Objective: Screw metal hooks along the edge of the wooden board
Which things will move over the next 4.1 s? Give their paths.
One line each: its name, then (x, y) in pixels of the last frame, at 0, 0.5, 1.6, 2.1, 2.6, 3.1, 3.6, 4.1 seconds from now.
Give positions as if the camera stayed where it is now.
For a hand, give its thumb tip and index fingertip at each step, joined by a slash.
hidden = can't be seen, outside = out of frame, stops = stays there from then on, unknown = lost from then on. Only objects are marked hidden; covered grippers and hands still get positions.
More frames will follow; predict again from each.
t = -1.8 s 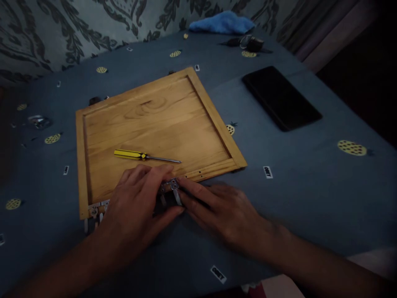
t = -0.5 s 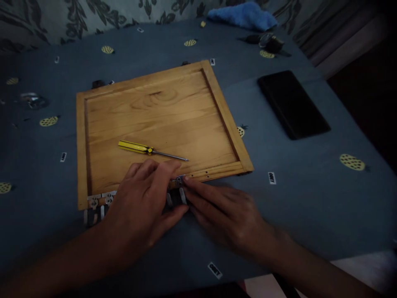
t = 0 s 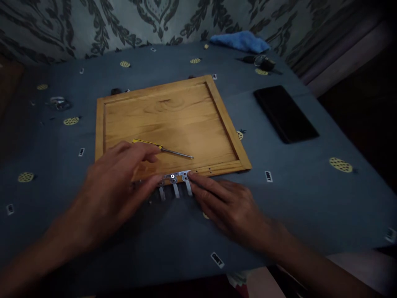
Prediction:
silver metal hook: (187, 181) (186, 182) (197, 159) (207, 145) stops
small metal screw: hidden hidden hidden hidden hidden hidden (46, 138) (133, 179)
left hand: (161, 174)/(160, 158) (116, 168)/(117, 162) (57, 147)/(58, 143) (34, 132)/(29, 126) (52, 120)/(46, 115) (50, 118)/(46, 114) (40, 127)/(45, 129) (135, 174)/(129, 170)
right hand: (201, 195)/(186, 186) (197, 197)/(188, 187) (208, 172)/(199, 160) (212, 160)/(206, 149) (212, 159)/(207, 150) (212, 160)/(208, 150) (218, 156)/(215, 147) (186, 187)/(171, 184)

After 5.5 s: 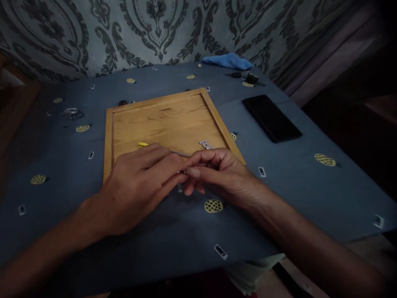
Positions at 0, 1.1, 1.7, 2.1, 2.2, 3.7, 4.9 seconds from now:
small metal screw: (185, 171) (186, 174) (182, 177) (181, 178) (181, 178) (179, 174) (176, 174)
left hand: (186, 174)/(188, 172) (170, 188)/(170, 166) (176, 196)/(178, 166) (177, 196)/(179, 166) (177, 197)/(178, 165) (175, 198)/(179, 170) (174, 198)/(179, 169)
right hand: (183, 172)/(184, 174) (182, 174)/(186, 176) (181, 178)/(183, 183) (179, 178)/(182, 183) (179, 178)/(182, 182) (170, 176)/(183, 182) (193, 190)/(179, 183)

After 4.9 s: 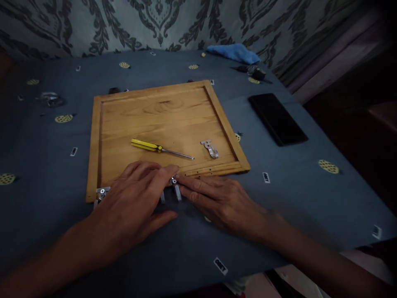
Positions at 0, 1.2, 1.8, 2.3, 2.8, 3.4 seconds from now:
yellow-handled screwdriver: (159, 149) (159, 149) (158, 148) (135, 150) (148, 160) (167, 176)
left hand: (170, 206)/(177, 173) (173, 205)/(178, 181) (145, 152)/(149, 147) (132, 143)/(126, 126) unknown

